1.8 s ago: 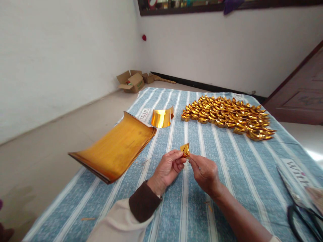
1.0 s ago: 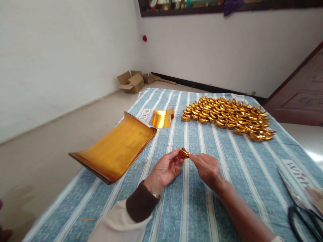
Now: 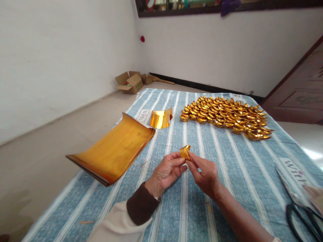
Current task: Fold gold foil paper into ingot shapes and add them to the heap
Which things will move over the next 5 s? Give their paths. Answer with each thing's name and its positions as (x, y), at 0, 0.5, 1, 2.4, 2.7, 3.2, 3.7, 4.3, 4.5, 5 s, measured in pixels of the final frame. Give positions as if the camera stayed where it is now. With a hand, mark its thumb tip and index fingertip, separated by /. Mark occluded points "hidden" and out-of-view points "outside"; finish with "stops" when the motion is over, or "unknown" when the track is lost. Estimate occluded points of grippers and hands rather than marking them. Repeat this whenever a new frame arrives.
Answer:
folded gold foil ingot: (185, 153) (184, 152) (184, 153) (184, 153) (183, 153) (184, 154) (184, 154) (184, 154) (186, 157) (189, 165)
left hand: (186, 161)/(187, 154) (187, 159)/(187, 154) (187, 158)/(187, 155) (187, 156)/(187, 156) (186, 156)/(186, 156) (187, 156)/(187, 156) (187, 157)/(186, 157) (187, 156)/(186, 157) (188, 160)/(188, 160) (191, 167)/(190, 168)
right hand: (189, 163)/(185, 153) (190, 162)/(184, 154) (190, 162)/(184, 156) (190, 162)/(184, 156) (190, 162)/(185, 157) (189, 162)/(185, 157) (190, 161)/(186, 157) (190, 161)/(185, 159) (194, 158)/(191, 153) (194, 158)/(191, 157)

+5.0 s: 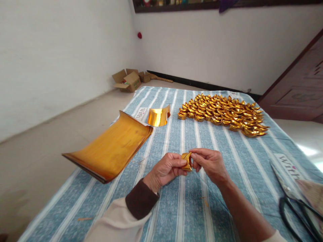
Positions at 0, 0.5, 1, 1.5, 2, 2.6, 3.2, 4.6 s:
folded gold foil ingot: (186, 161) (187, 163) (186, 163) (187, 164) (187, 162) (182, 151) (182, 152) (184, 152)
left hand: (188, 163)/(187, 165) (188, 165)/(188, 166) (188, 166)/(189, 167) (188, 166)/(188, 167) (187, 164)/(188, 165) (184, 154)/(184, 154) (185, 154)/(184, 154) (185, 152)/(187, 153)
right hand: (190, 154)/(188, 154) (190, 155)/(189, 158) (190, 157)/(188, 159) (190, 157)/(189, 160) (192, 154)/(189, 157) (185, 161)/(182, 151) (188, 158)/(182, 153) (189, 154)/(188, 155)

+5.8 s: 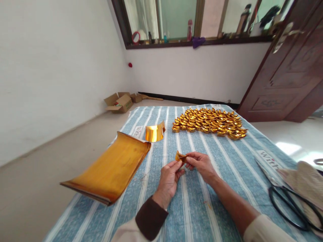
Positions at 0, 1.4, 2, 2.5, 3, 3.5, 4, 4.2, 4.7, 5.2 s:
folded gold foil ingot: (181, 157) (190, 150) (191, 153) (191, 151) (185, 156) stops
left hand: (183, 161)/(183, 161) (186, 166)/(185, 167) (185, 166)/(185, 167) (187, 164)/(185, 157) (193, 164)/(188, 150) (187, 157)/(190, 156) (189, 161)/(192, 158) (188, 160)/(191, 157) stops
right hand: (186, 158)/(185, 157) (192, 148)/(191, 152) (196, 151)/(195, 150) (194, 153)/(192, 153) (187, 153)/(185, 155) (192, 150)/(191, 153) (192, 153)/(191, 157) (192, 152)/(191, 157) (193, 151)/(192, 155) (192, 155)/(190, 153)

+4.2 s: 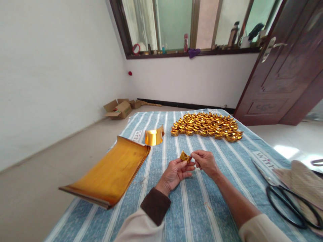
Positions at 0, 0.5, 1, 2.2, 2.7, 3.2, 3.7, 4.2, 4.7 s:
folded gold foil ingot: (185, 157) (185, 156) (184, 156) (182, 155) (178, 150) (182, 134) (184, 134) (183, 134) hidden
left hand: (188, 161)/(190, 159) (185, 160)/(188, 158) (186, 161)/(189, 158) (185, 159)/(187, 157) (183, 157)/(183, 154) (183, 159)/(184, 157) stops
right hand: (191, 154)/(190, 158) (192, 153)/(191, 157) (191, 156)/(189, 155) (185, 152)/(186, 155) (182, 147)/(184, 151) (181, 135)/(182, 132) (185, 136)/(186, 135) (184, 137)/(185, 134) unknown

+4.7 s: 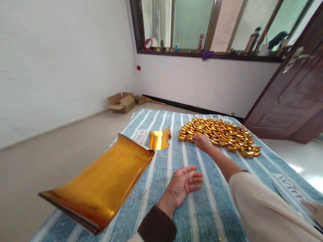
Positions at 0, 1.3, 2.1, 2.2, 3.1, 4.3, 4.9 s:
small gold foil sheet: (160, 139) (160, 139) (171, 157) (188, 172) (195, 174) (202, 174) (204, 176)
left hand: (195, 172)/(195, 169) (196, 176)/(195, 171) (195, 183)/(194, 178) (212, 208)/(211, 202) (183, 169)/(182, 160) (185, 177)/(192, 174) (193, 185)/(196, 187)

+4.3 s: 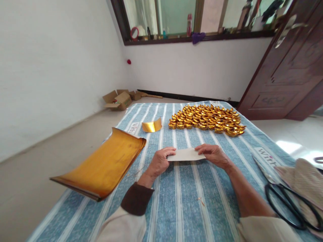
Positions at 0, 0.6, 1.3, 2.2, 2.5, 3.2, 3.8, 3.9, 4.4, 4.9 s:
left hand: (172, 159)/(177, 156) (177, 164)/(180, 165) (198, 187)/(201, 173) (200, 192)/(196, 164) (199, 191)/(195, 163) (198, 189)/(194, 164) stops
right hand: (199, 155)/(199, 156) (201, 164)/(200, 164) (197, 160)/(200, 164) (197, 158)/(198, 159) (198, 157)/(198, 158) (199, 157)/(197, 156) (199, 156)/(196, 153) (199, 156)/(196, 153) (200, 157)/(196, 154) (193, 154)/(189, 153)

